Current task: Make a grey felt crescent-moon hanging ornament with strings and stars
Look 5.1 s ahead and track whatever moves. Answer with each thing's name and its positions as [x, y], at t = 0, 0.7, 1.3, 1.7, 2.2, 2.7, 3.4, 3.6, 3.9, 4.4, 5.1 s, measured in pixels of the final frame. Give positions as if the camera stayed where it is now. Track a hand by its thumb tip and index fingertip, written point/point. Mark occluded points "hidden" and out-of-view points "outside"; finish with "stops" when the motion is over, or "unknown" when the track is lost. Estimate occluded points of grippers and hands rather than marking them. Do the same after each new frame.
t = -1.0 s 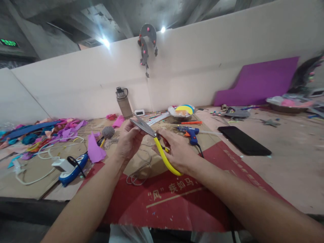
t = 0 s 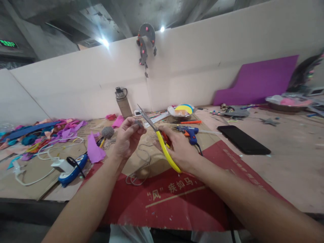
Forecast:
small grey felt piece: [139, 124] [135, 125] [132, 122] [132, 123] [134, 123] [134, 123] [137, 124] stops
right hand: [154, 143]/[155, 135] [153, 147]/[154, 135] [153, 147]/[154, 135] [153, 148]/[154, 135] [152, 150]/[154, 138] [153, 149]/[153, 139] stops

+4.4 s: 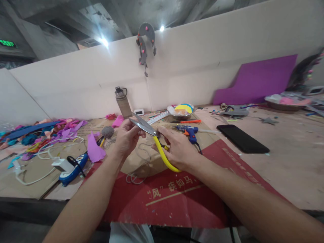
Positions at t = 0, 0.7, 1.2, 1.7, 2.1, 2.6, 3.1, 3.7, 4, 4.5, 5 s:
yellow and orange handled scissors: [156, 139] [157, 139] [157, 139] [157, 139] [161, 134] [158, 137] [158, 138] [157, 138] [157, 138] [161, 135] [158, 138]
small grey felt piece: [136, 123] [137, 122] [137, 123] [137, 123] [141, 124] [140, 122] [140, 123] [139, 123] [139, 123] [142, 125] [140, 122]

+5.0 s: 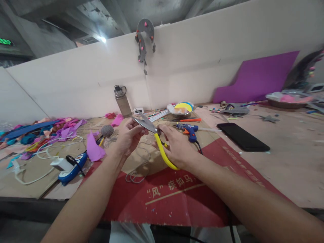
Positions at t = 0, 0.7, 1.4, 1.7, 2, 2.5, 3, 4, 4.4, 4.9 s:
yellow and orange handled scissors: [157, 136] [157, 136] [161, 135] [162, 135] [163, 134] [157, 137] [157, 137] [161, 135] [157, 137] [157, 137]
small grey felt piece: [139, 121] [138, 121] [143, 124] [145, 124] [142, 123] [140, 124] [140, 122] [141, 123] [139, 122] [139, 123]
left hand: [146, 126]/[143, 122] [147, 126]/[143, 125] [145, 125]/[142, 120] [144, 123]/[142, 120] [142, 123]/[137, 121] [141, 127]/[137, 125] [143, 128]/[139, 125] [142, 124]/[137, 122] [142, 124]/[138, 121] [143, 124]/[139, 121]

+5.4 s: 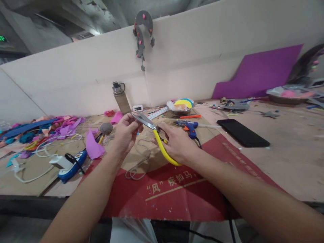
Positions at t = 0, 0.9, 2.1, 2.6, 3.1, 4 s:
left hand: [142, 121]/[138, 119] [143, 121]/[139, 118] [147, 124]/[146, 120] stops

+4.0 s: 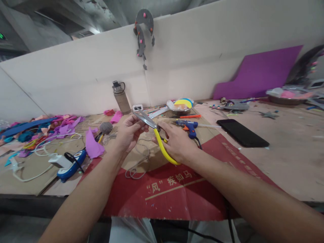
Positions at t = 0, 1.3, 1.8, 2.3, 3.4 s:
yellow and orange handled scissors: [156, 132] [162, 131] [165, 129] hidden [164, 149]
right hand: [154, 138]/[155, 127] [155, 134]/[156, 128] [157, 130]/[157, 129] unknown

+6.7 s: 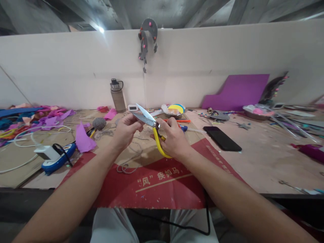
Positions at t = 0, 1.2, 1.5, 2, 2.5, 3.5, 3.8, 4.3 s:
yellow and orange handled scissors: [156, 130] [164, 125] [166, 124] [159, 134] [162, 139] [160, 151] stops
small grey felt piece: [139, 117] [143, 118] [144, 117] [141, 116] [143, 119] [135, 118] [125, 120] [137, 129]
left hand: [144, 123]/[144, 120] [142, 121]/[145, 117] [141, 119]/[143, 114] [142, 119]/[139, 116] [143, 120]/[142, 117] [136, 119]/[132, 115] [126, 119]/[123, 117] [140, 130]/[139, 130]
right hand: [154, 134]/[155, 121] [156, 128]/[157, 121] [157, 128]/[158, 119] [155, 135]/[157, 131] [163, 143]/[165, 137] [152, 135]/[150, 137] [148, 138]/[146, 140] [147, 132]/[144, 133]

